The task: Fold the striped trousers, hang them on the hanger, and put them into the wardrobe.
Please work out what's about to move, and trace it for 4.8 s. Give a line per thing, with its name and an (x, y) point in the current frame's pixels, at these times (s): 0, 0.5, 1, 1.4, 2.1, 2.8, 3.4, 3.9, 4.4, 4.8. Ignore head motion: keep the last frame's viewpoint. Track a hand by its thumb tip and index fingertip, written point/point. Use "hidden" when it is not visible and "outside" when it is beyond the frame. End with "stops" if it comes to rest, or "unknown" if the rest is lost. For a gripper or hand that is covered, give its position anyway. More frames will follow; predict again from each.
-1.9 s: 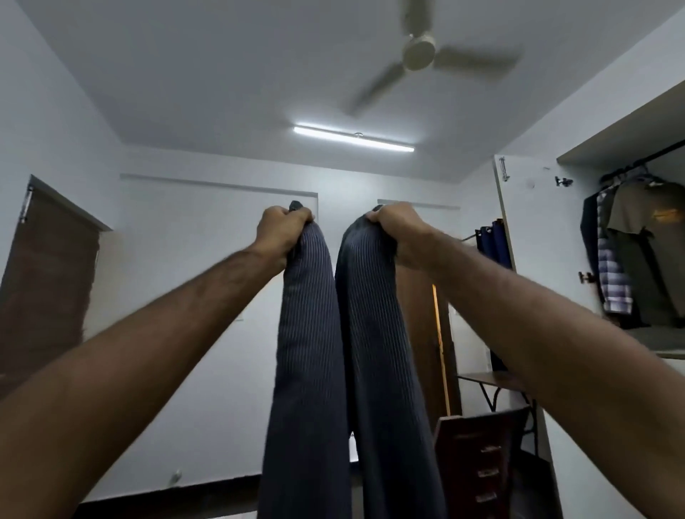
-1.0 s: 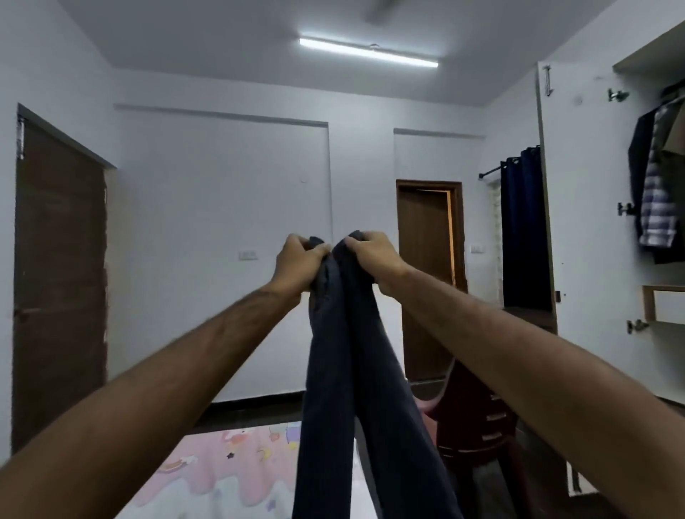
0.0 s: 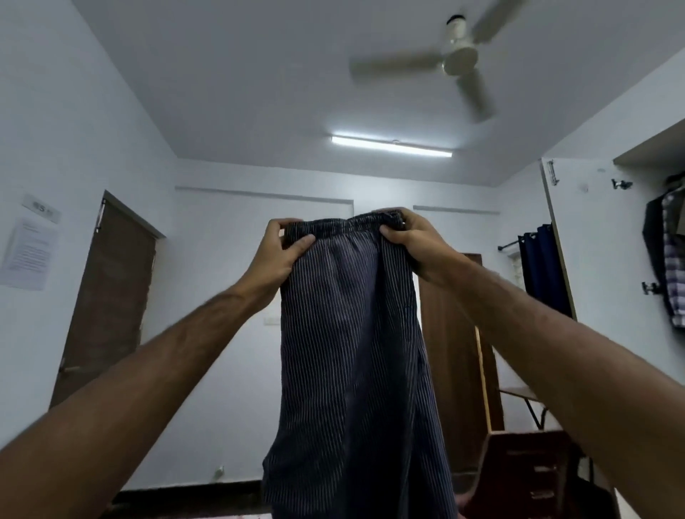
dark striped trousers: (351, 375) (308, 346) (298, 406) outside outside outside outside stops
left hand: (311, 240)/(302, 224) (274, 180)/(261, 145) (262, 264)/(255, 246) (286, 377)/(300, 370) (284, 505)/(285, 493) outside unknown
right hand: (382, 235)/(375, 222) (364, 180)/(362, 175) (351, 261)/(347, 259) (348, 364)/(346, 357) (354, 489)/(355, 481) outside outside unknown

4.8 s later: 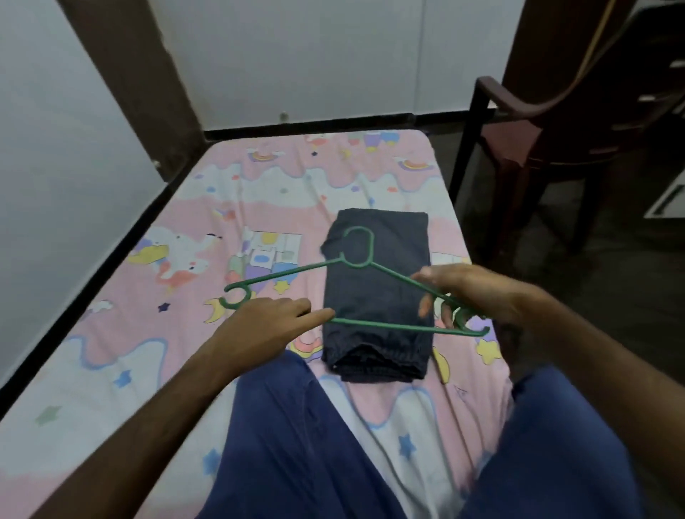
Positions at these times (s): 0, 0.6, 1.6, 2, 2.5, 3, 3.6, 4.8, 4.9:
dark striped trousers: (377, 291) (381, 286) (382, 284) (379, 285) (377, 282) (383, 281) (386, 280) (380, 270) (383, 265)
green plastic hanger: (356, 291) (379, 335) (393, 305) (392, 300) (399, 322) (406, 298) (400, 235) (382, 162) (386, 144)
left hand: (262, 328)/(319, 313) (347, 357)/(366, 334) (358, 305)/(357, 304) (339, 269)/(357, 271) (375, 371)/(385, 333) (367, 306)/(377, 296) (372, 338)/(386, 333) (394, 290)/(410, 269) (393, 281)/(411, 259)
right hand: (422, 274)/(411, 289) (413, 330)/(412, 340) (424, 313)/(413, 308) (419, 310)/(410, 305) (433, 337)/(423, 324) (441, 308)/(440, 311) (437, 242)/(435, 243) (418, 159)/(417, 162) (426, 141)/(426, 145)

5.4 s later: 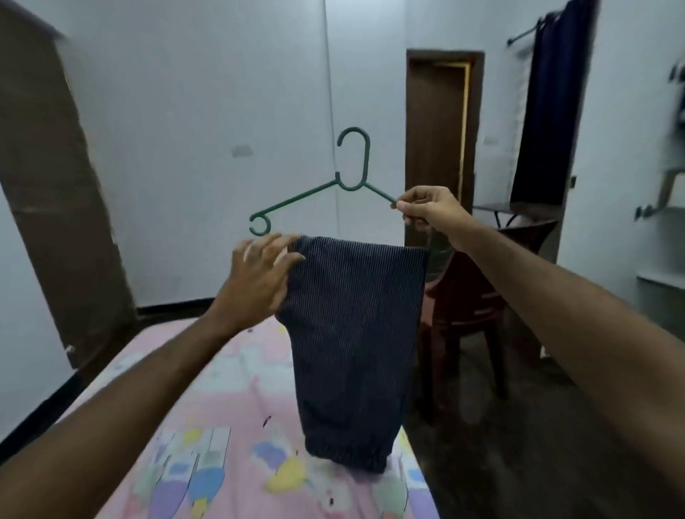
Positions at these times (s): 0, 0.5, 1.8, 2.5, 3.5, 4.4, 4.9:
dark striped trousers: (353, 342) (497, 331) outside outside outside outside outside
green plastic hanger: (348, 205) (483, 224) outside outside outside outside outside
left hand: (278, 283)/(295, 258) (431, 227)/(432, 226) outside outside outside outside outside
right hand: (398, 205)/(397, 209) (536, 217)/(536, 220) outside outside outside outside outside

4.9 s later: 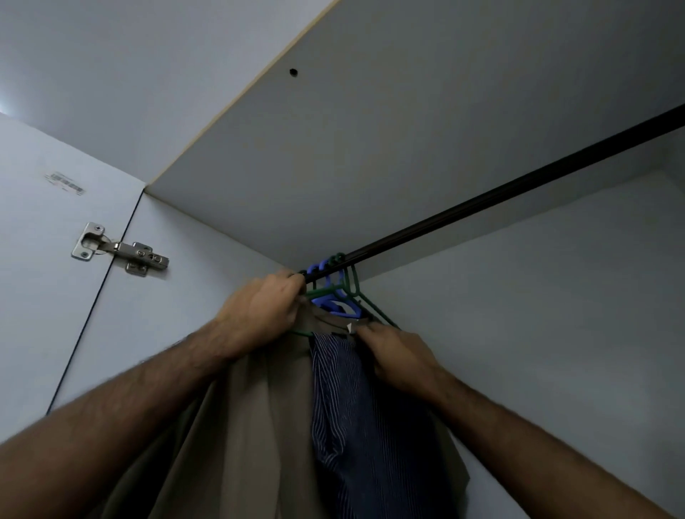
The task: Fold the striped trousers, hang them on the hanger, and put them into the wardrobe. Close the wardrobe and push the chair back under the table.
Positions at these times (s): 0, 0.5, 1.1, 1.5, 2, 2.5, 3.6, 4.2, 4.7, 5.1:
wooden wardrobe door with white inner face: (48, 257) (48, 257) (48, 257) outside outside outside outside hidden hidden hidden
left hand: (303, 292)/(299, 290) outside/(21, 372) unknown
right hand: (377, 355)/(357, 325) (143, 396)/(149, 339) unknown

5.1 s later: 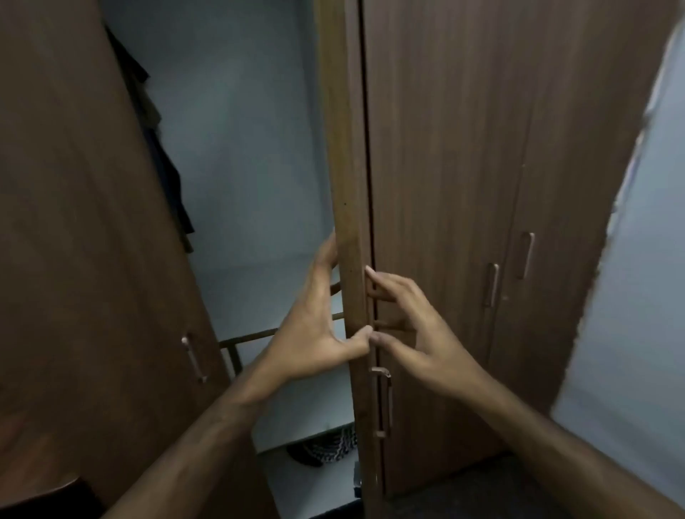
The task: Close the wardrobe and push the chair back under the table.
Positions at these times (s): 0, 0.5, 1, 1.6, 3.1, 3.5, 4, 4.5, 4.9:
wooden wardrobe door with white inner face: (96, 278) (96, 278) (70, 290) (81, 299) (150, 465) stops
wooden wardrobe door with white inner face: (351, 246) (307, 248) (316, 246) (320, 260) (309, 497) stops
left hand: (378, 326)/(345, 233) (217, 320)/(186, 269) (211, 364)/(186, 348) (213, 358)/(186, 357) (190, 371)/(178, 354) outside unknown
right hand: (372, 332)/(370, 273) (257, 356)/(259, 348) (226, 340)/(224, 346) (222, 328)/(221, 337) (219, 335)/(228, 327) (195, 450)/(189, 401) outside unknown

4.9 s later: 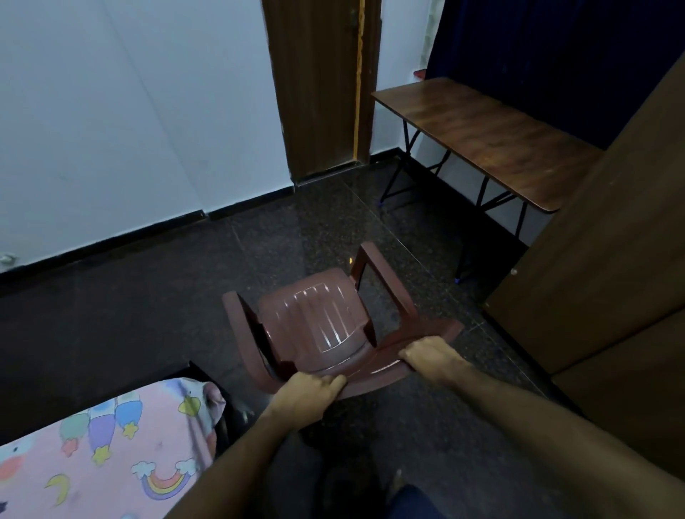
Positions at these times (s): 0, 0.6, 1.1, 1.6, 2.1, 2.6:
maroon plastic armchair: (326, 330) (371, 261) (370, 214) (356, 171) (366, 142) (381, 125)
left hand: (312, 405)/(328, 392) (312, 291)/(323, 291) (309, 229)/(322, 232) (313, 185)/(320, 187) (320, 151)/(323, 156) (346, 132)/(352, 140)
right hand: (413, 357)/(403, 356) (405, 311)/(395, 306) (383, 256)/(380, 254) (361, 207)/(360, 206) (356, 176)/(354, 172) (376, 160)/(377, 155)

